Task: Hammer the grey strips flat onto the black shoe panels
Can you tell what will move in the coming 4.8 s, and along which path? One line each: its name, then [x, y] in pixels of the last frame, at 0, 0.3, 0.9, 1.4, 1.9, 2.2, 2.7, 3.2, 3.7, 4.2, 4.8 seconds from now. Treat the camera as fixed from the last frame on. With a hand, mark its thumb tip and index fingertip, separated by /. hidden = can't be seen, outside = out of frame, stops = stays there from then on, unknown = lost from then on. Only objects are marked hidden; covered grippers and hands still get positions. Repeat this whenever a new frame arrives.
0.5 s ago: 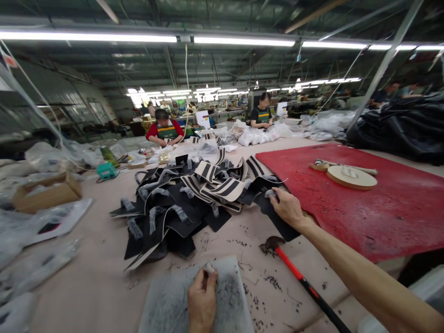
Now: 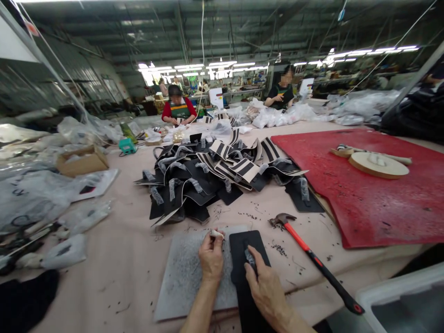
claw hammer with orange and black handle: [310, 254] [310, 254] [310, 254] [310, 254] [308, 249] [312, 263] [294, 239] [295, 244] [303, 254] stops
small white-wrapped punch tool: [216, 235] [224, 236] [234, 235] [236, 238] [240, 240] [239, 242] [242, 243] [242, 242] [240, 242] [209, 227] [230, 228]
black panel with grey strip: [252, 277] [251, 279] [248, 279] [248, 280] [253, 288] [253, 288] [253, 288] [253, 288] [250, 285] [249, 287] [250, 274]
left hand: [220, 234]/[218, 230] [228, 235]/[227, 231] [238, 235]/[238, 233] [239, 238]/[241, 236] [242, 244]/[246, 243] [241, 245]/[245, 244] [242, 246]/[247, 247] [242, 247]/[247, 246] [242, 246]/[245, 247] [215, 225]/[213, 226] [235, 228]/[233, 223]
right hand: [250, 264]/[248, 247] [249, 265]/[246, 252] [245, 274]/[242, 266] [245, 275]/[242, 266] [300, 251]/[301, 246] [299, 252]/[302, 259] [289, 245]/[295, 252] [293, 249]/[296, 259] [261, 291]/[242, 281] [259, 261]/[255, 256] [247, 253]/[246, 247]

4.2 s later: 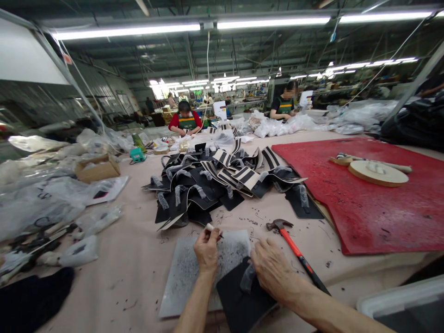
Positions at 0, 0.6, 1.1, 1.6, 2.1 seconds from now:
small white-wrapped punch tool: [212, 229] [231, 231] [235, 231] [237, 231] [241, 232]
black panel with grey strip: [248, 287] [249, 275] [248, 274] [248, 273] [252, 276]
left hand: [216, 228]/[215, 229] [235, 231]/[234, 227] [237, 230]/[237, 228] [240, 233]/[241, 232] [242, 236]/[245, 234]
right hand: [258, 261]/[254, 257] [247, 255]/[246, 250] [243, 260]/[245, 256] [241, 262]/[244, 256] [298, 259]/[300, 260]

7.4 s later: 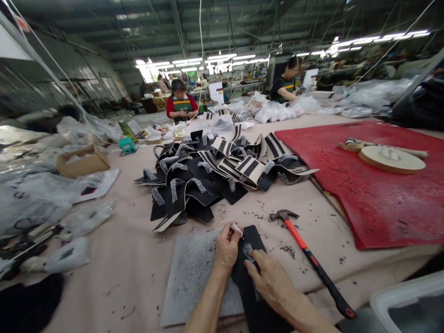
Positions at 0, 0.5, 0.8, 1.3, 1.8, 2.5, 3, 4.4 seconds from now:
claw hammer with orange and black handle: [307, 253] [307, 253] [307, 253] [308, 244] [305, 226] [295, 238] [303, 249] [303, 249]
small white-wrapped punch tool: [236, 229] [238, 230] [239, 229] [243, 233] [244, 233] [244, 233] [245, 233] [229, 229]
black panel with grey strip: [255, 276] [256, 273] [257, 273] [260, 278] [260, 278] [260, 278] [262, 279] [264, 281]
left hand: [239, 228]/[237, 222] [241, 230]/[240, 227] [243, 232]/[243, 231] [245, 236]/[248, 233] [245, 238]/[249, 238] [245, 238]/[249, 240] [248, 237]/[250, 229] [238, 230]/[237, 231]
right hand: [249, 261]/[247, 257] [249, 257]/[247, 258] [249, 257]/[246, 257] [292, 247]/[294, 240] [294, 235]/[298, 245] [293, 245]/[296, 250] [276, 267]/[251, 247] [256, 263]/[255, 248]

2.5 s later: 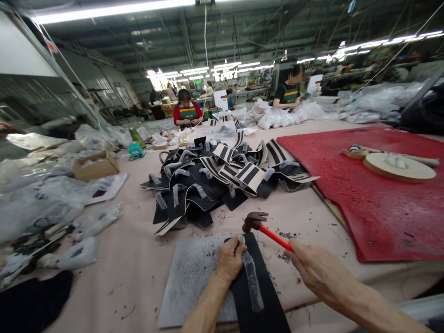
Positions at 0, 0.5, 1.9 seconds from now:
claw hammer with orange and black handle: [290, 248] [301, 260] [301, 260]
small white-wrapped punch tool: [241, 240] [243, 240] [227, 236]
left hand: [242, 246]/[246, 247] [245, 245]/[248, 236] [235, 237]/[234, 238]
right hand: [288, 254]/[292, 260] [271, 276]/[247, 255] [252, 271]/[251, 256]

